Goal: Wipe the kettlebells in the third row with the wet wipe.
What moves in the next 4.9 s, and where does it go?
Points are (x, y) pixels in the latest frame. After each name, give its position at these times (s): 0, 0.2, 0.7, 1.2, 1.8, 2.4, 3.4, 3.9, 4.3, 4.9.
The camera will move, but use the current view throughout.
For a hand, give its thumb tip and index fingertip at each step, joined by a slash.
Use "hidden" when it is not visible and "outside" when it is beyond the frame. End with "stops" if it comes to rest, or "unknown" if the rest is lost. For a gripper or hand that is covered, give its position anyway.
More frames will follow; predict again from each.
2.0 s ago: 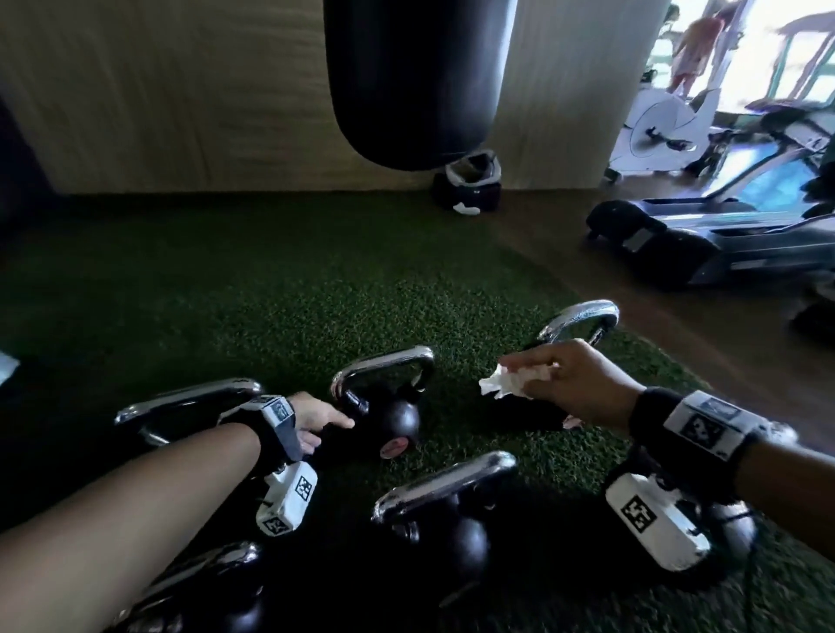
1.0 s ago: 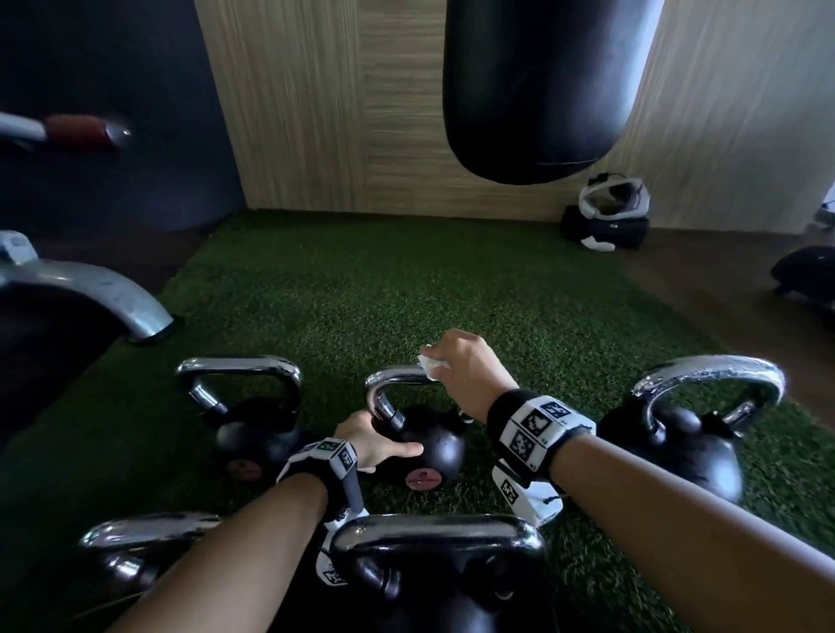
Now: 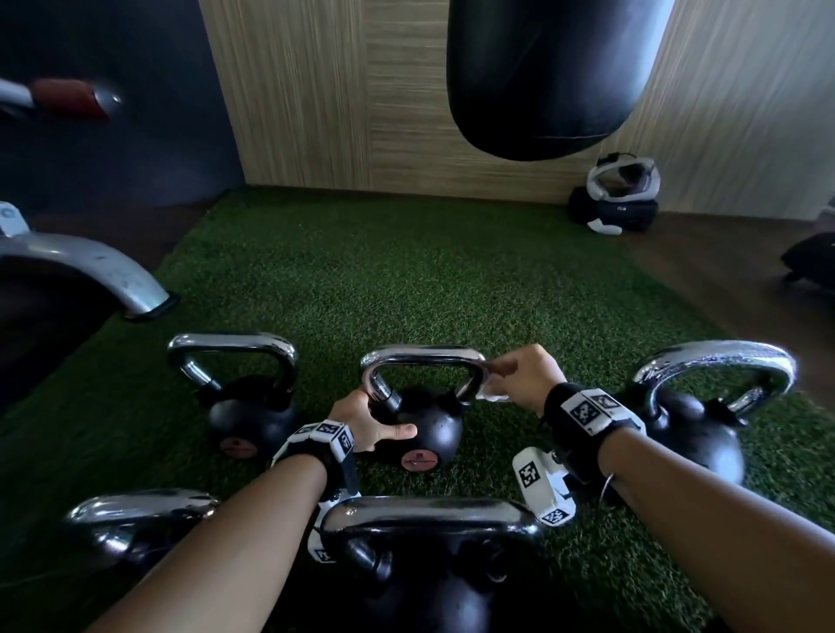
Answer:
white wet wipe: (492, 390) (486, 395) (487, 414) (422, 310) (413, 319) (395, 357) (372, 398) (388, 378) (407, 365) (406, 342)
left hand: (417, 430)/(375, 407) (419, 431)/(384, 403) (378, 430)/(371, 434) (409, 304)/(426, 324) (413, 316)/(409, 297) (390, 351)/(398, 341) (377, 404)/(382, 406) (399, 366)/(392, 379) (403, 373)/(400, 367) (409, 346)/(409, 335)
right hand: (486, 391)/(481, 377) (480, 405)/(478, 387) (479, 415)/(478, 399) (423, 339)/(435, 316) (490, 352)/(492, 325) (439, 416)/(446, 396) (441, 415)/(451, 401) (475, 428)/(472, 428) (461, 414)/(454, 417) (435, 413)/(434, 410)

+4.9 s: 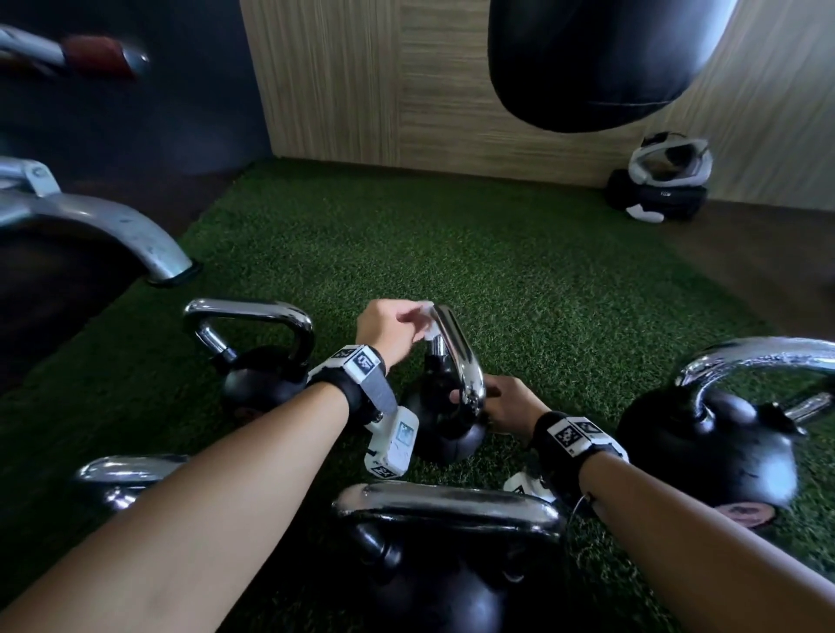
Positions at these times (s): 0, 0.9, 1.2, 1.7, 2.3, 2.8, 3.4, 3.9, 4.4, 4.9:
white wet wipe: (428, 321) (460, 400) (457, 420) (440, 406) (437, 297) (486, 298) (489, 348) (463, 353) (466, 310) (453, 311)
left hand: (431, 325)/(432, 313) (464, 401)/(458, 386) (466, 417)/(463, 406) (443, 415)/(439, 400) (430, 301)/(426, 289) (441, 390)/(436, 370) (465, 419)/(446, 409) (464, 449)/(462, 398) (467, 444)/(458, 389) (462, 422)/(444, 410)
right hand: (455, 397)/(454, 394) (461, 405)/(456, 396) (466, 405)/(459, 401) (478, 380)/(472, 372) (448, 314)/(441, 287) (488, 302)/(487, 294) (482, 351)/(490, 346) (457, 351)/(461, 353) (464, 315)/(458, 315) (458, 316)/(452, 305)

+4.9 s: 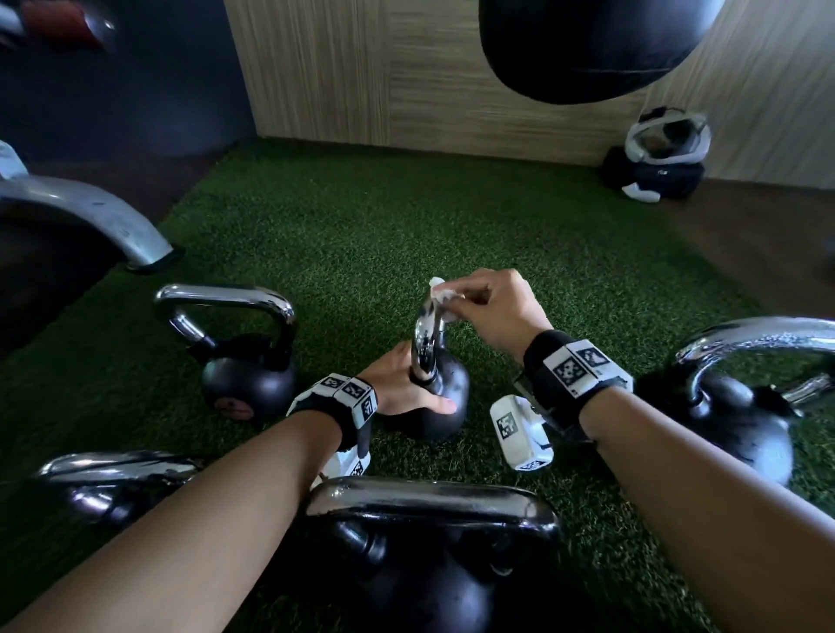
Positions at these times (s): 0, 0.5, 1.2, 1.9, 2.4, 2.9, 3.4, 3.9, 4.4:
white wet wipe: (441, 295) (441, 308) (446, 356) (436, 365) (450, 330) (454, 327) (459, 312) (457, 342) (465, 303)
left hand: (451, 409)/(433, 397) (457, 408)/(440, 368) (453, 415)/(459, 371) (433, 428)/(437, 379) (443, 436)/(439, 366) (441, 436)/(434, 371) (441, 439)/(437, 365) (410, 440)/(426, 377) (431, 382)/(414, 357)
right hand: (446, 300)/(440, 289) (443, 319)/(447, 304) (444, 365)/(437, 348) (434, 369)/(415, 366) (443, 342)/(426, 329) (441, 340)/(452, 324) (446, 312)/(458, 317) (450, 347)/(461, 346) (460, 305)/(443, 316)

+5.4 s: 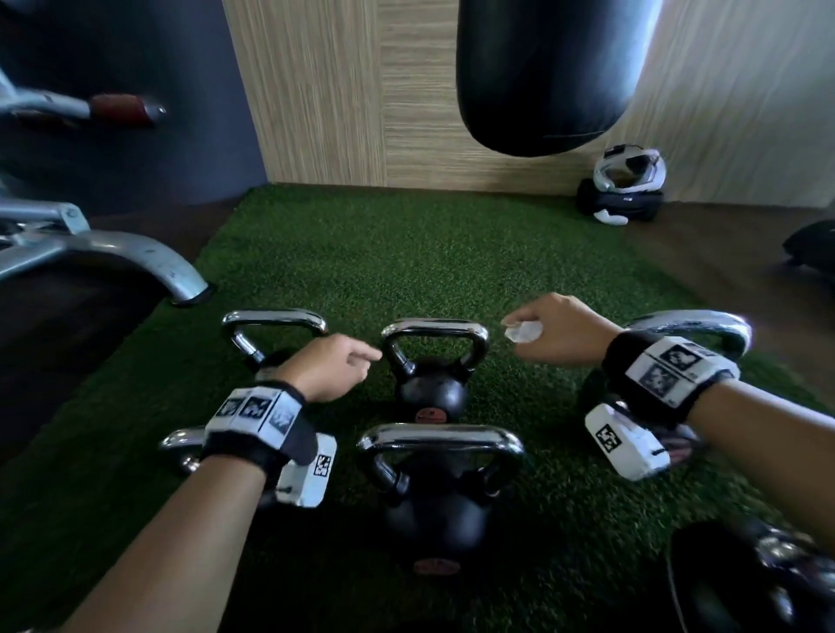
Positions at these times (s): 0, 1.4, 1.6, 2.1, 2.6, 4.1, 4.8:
white wet wipe: (523, 332) (517, 442) (520, 443) (513, 498) (483, 556) (385, 430) (370, 480)
left hand: (361, 367)/(382, 356) (422, 527)/(413, 453) (423, 528)/(414, 454) (424, 530)/(413, 457) (371, 476)/(361, 485) (368, 449)/(383, 418) (380, 489)/(382, 485)
right hand: (516, 347)/(507, 333) (512, 443)/(496, 435) (510, 443)/(504, 439) (505, 511)/(500, 486) (483, 576)/(466, 542) (468, 500)/(475, 477) (467, 502)/(470, 466)

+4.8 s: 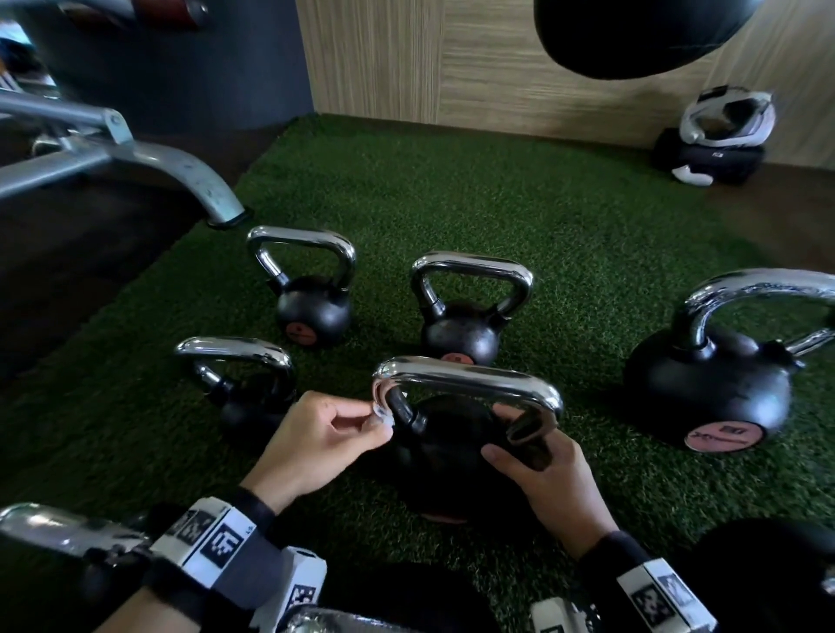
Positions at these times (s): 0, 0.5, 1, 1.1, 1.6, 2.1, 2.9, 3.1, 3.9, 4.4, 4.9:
white wet wipe: (382, 415) (418, 368) (438, 363) (438, 352) (453, 317) (447, 350) (454, 464) (449, 472) (460, 337) (497, 356) (475, 355)
black kettlebell with chrome handle: (453, 445) (459, 436) (452, 426) (451, 428) (453, 427) (451, 429) (457, 426) (454, 427) (458, 431) (458, 431) (464, 424)
left hand: (392, 426)/(395, 422) (438, 360)/(416, 376) (439, 364)/(441, 356) (441, 352)/(442, 343) (437, 332)/(443, 312) (440, 365)/(444, 346) (448, 482)/(445, 459) (454, 488)/(454, 475) (452, 335)/(461, 329) (420, 425)/(441, 352) (488, 488)/(454, 380)
right hand: (486, 454)/(494, 418) (498, 498)/(498, 488) (456, 435)/(471, 386) (455, 436)/(470, 389) (457, 436)/(470, 390) (457, 432)/(471, 392) (462, 440)/(473, 394) (463, 440)/(474, 395) (466, 361)/(476, 315) (502, 358)/(508, 349) (463, 365)/(467, 352)

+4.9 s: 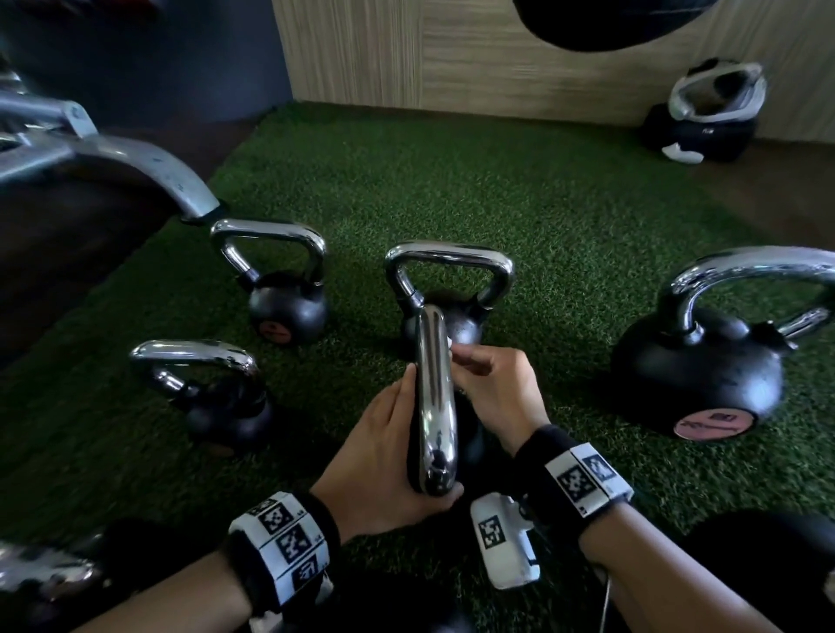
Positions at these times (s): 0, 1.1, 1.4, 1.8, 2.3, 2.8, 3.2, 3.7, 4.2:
white wet wipe: (451, 348) (448, 342) (433, 381) (429, 431) (428, 455) (422, 460) (423, 446) (449, 355) (461, 334)
black kettlebell with chrome handle: (437, 424) (428, 414) (427, 412) (425, 411) (423, 421) stops
left hand: (466, 490)/(430, 376) (441, 475)/(442, 385) (436, 467)/(443, 386) (429, 472)/(430, 413) (438, 497)/(447, 416) (434, 497)/(453, 377) (435, 499)/(457, 387) (438, 494)/(446, 375) (434, 497)/(440, 392)
right hand: (439, 360)/(444, 346) (468, 348)/(453, 323) (452, 384)/(438, 361) (436, 435)/(437, 424) (429, 440)/(416, 430) (424, 444)/(402, 446) (421, 447)/(399, 434) (437, 372)/(437, 361) (441, 352)/(455, 337)

